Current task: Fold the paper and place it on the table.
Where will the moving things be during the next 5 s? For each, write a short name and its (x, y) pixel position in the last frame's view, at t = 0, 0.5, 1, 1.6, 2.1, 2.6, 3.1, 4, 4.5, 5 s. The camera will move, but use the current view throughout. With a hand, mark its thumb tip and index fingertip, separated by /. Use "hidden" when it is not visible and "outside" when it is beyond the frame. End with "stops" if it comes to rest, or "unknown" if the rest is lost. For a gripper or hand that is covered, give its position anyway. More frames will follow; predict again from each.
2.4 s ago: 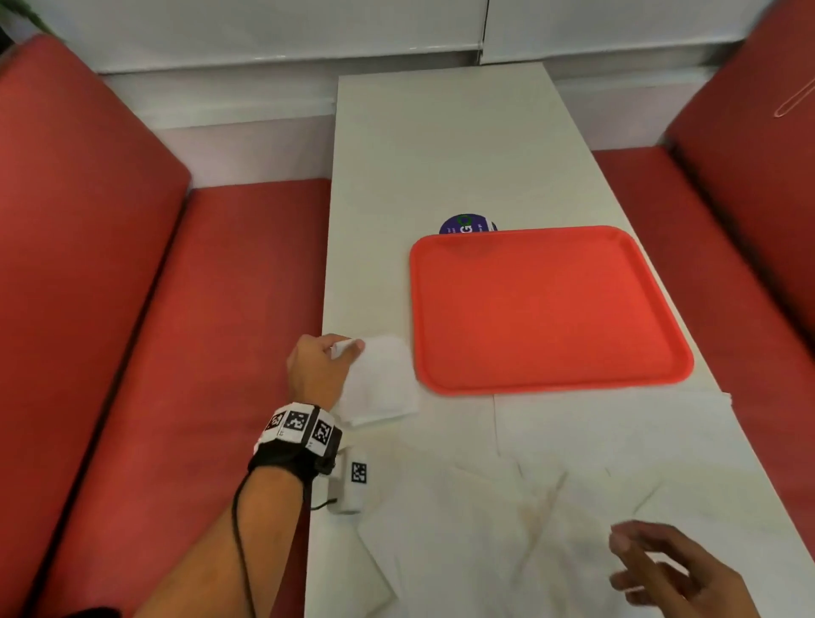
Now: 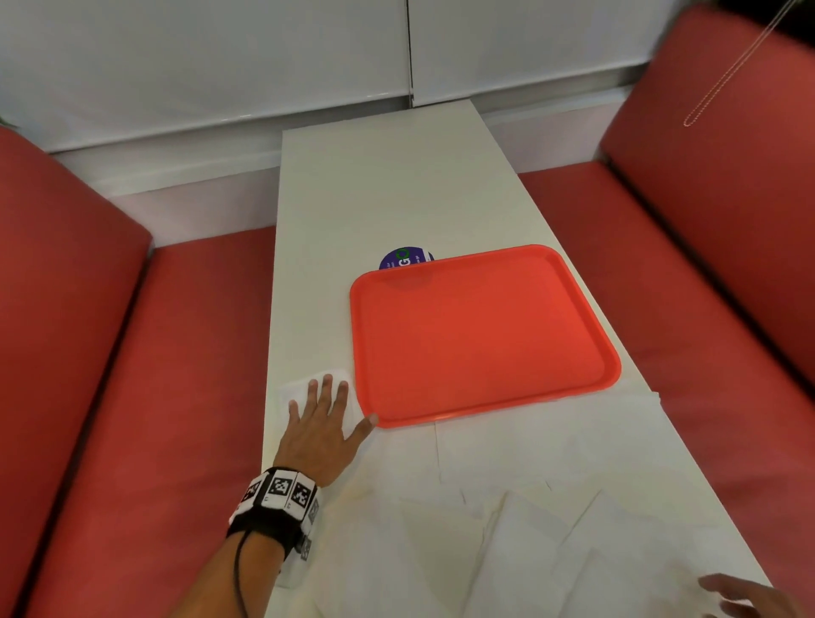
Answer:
white paper napkin: hidden hidden (608, 564) (687, 496) (739, 579) outside outside (489, 582) (323, 405) (316, 408)

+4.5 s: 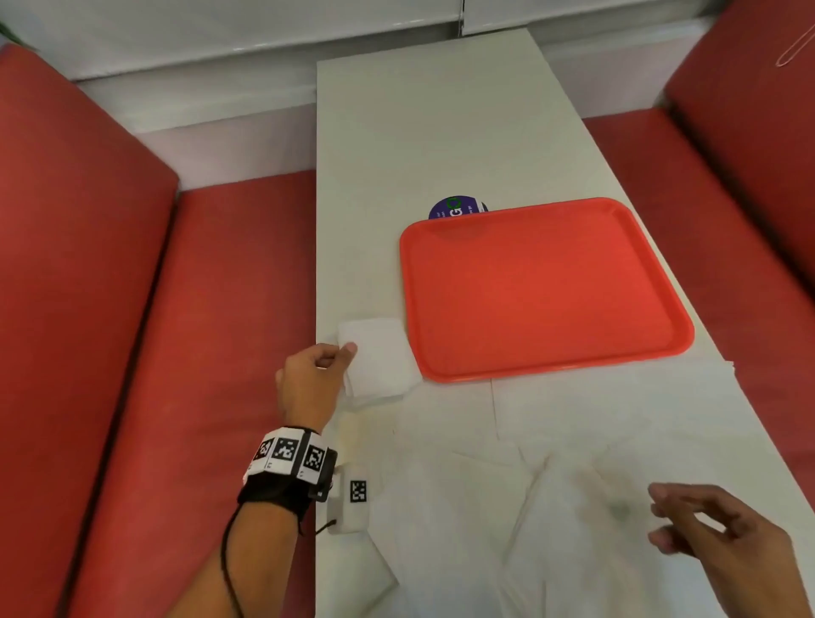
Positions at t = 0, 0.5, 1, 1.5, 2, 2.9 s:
white paper napkin: hidden hidden (747, 482) outside outside outside
left hand: (350, 342)/(347, 356) (399, 400)/(385, 414) (649, 544)/(621, 526) outside outside outside
right hand: (653, 494)/(657, 499) (693, 506)/(716, 478) (776, 510)/(789, 510) outside outside outside

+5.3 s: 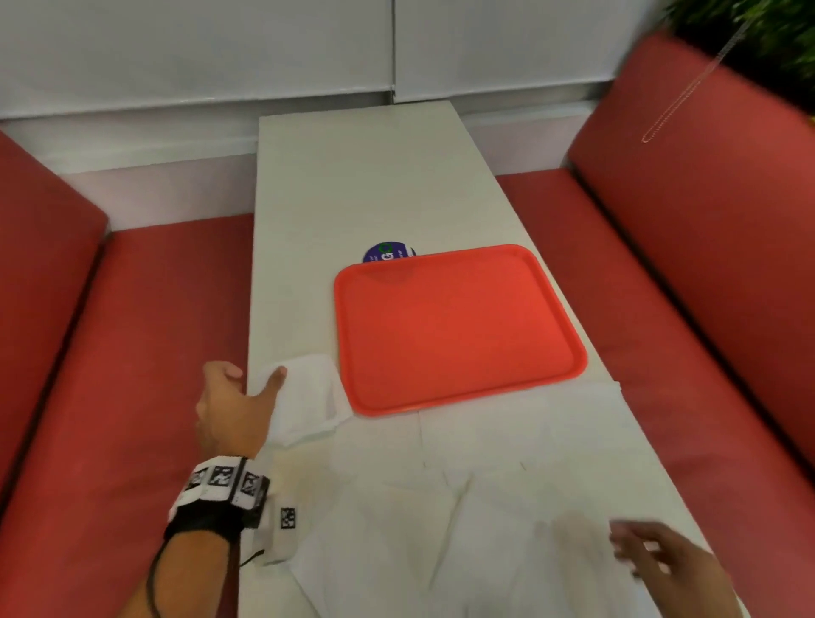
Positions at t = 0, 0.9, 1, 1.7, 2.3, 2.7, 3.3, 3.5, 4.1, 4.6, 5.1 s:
white paper napkin: (554, 420) (554, 420) (559, 429) (754, 556) (661, 549) (661, 569) outside outside (459, 548) (303, 393) (300, 394)

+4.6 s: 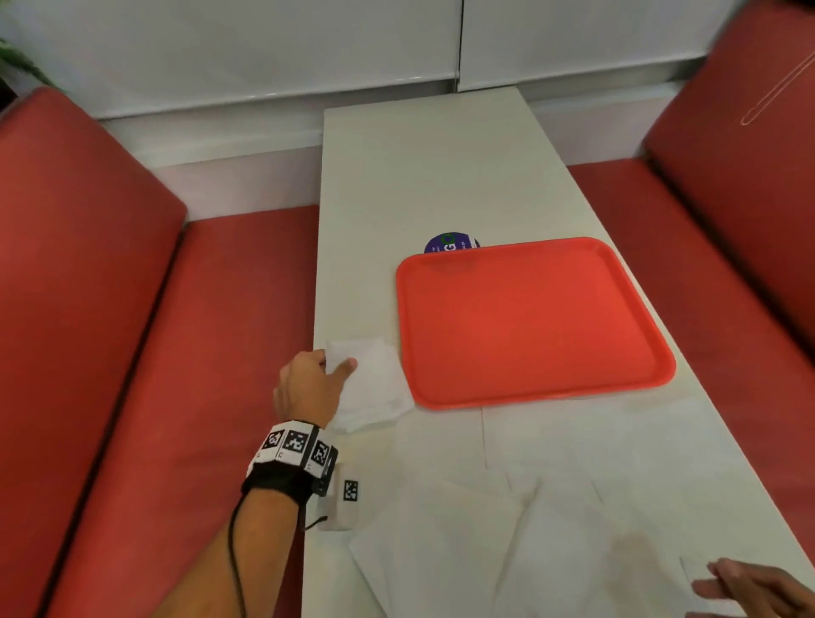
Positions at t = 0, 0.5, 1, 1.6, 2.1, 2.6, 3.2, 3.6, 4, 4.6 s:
white paper napkin: hidden (626, 436) (626, 436) outside (792, 537) outside outside outside outside (580, 591)
left hand: (352, 356)/(340, 375) (341, 390)/(305, 380) (481, 572)/(474, 555) outside outside outside outside outside outside (583, 561)/(571, 550)
right hand: (765, 549)/(721, 496) (677, 440)/(703, 427) (682, 433)/(691, 439) outside outside outside outside outside outside outside/(643, 599)

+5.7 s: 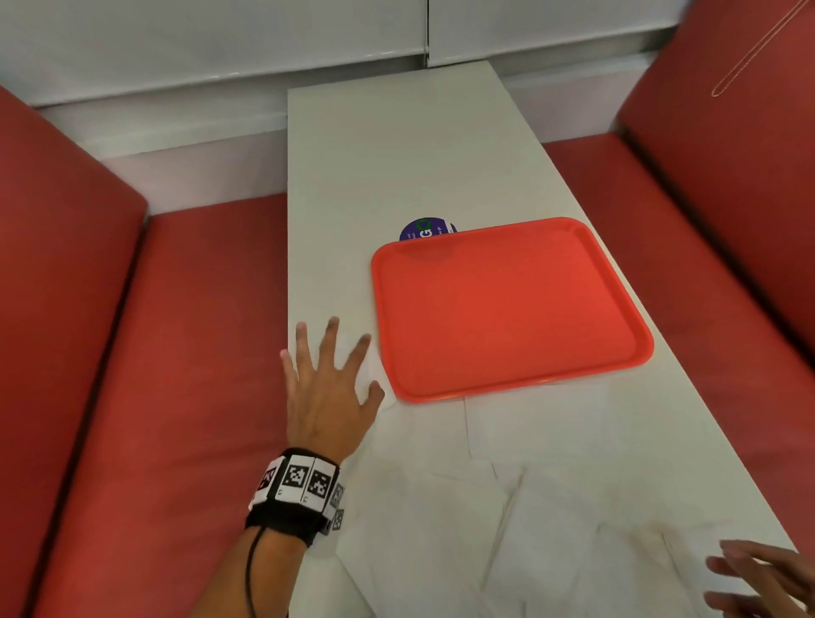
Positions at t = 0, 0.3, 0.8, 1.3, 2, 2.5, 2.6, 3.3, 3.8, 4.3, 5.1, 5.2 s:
white paper napkin: hidden hidden hidden hidden (760, 594) outside outside outside outside outside outside (602, 616)
left hand: (375, 382)/(363, 338) (396, 374)/(370, 335) (373, 379)/(368, 343) (399, 374)/(367, 330) outside outside outside outside outside outside outside (567, 568)/(503, 596)
right hand: (721, 564)/(720, 560) (723, 564)/(709, 541) (707, 532)/(673, 501) (695, 596)/(708, 557) (794, 584)/(810, 568) outside outside outside outside outside (761, 565)/(741, 559) (680, 547)/(666, 548)

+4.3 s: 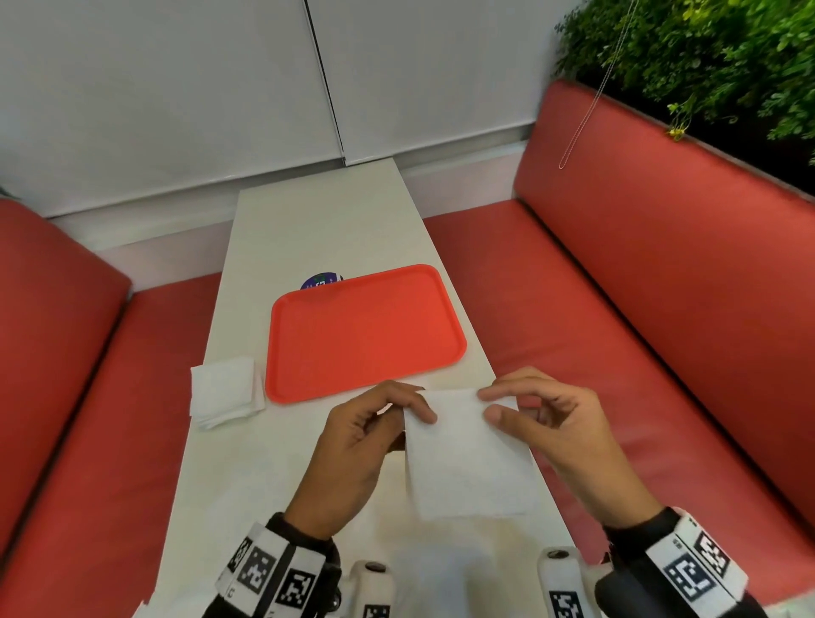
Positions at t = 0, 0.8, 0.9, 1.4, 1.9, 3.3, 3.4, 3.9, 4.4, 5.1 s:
white paper napkin: (467, 454) (324, 472) (274, 464) (222, 383) (222, 386) (222, 386) (222, 386) (222, 386) (222, 386) hidden
white paper napkin: hidden hidden hidden hidden (381, 550) (435, 462) (441, 480) (407, 486) (283, 432) (213, 384)
left hand: (404, 410)/(428, 421) (296, 447)/(300, 461) (248, 433)/(239, 471) (213, 368)/(202, 385) (298, 462)/(301, 463) (387, 456)/(398, 437) (380, 463)/(398, 464) (386, 446)/(391, 437) (277, 406)/(274, 432) (209, 371)/(185, 364)
right hand: (494, 417)/(484, 406) (356, 425)/(350, 425) (327, 426)/(325, 430) (398, 492)/(397, 485) (401, 518)/(416, 492) (468, 436)/(449, 430) (476, 432)/(446, 433) (425, 438)/(420, 421) (386, 429)/(378, 429) (408, 518)/(460, 508)

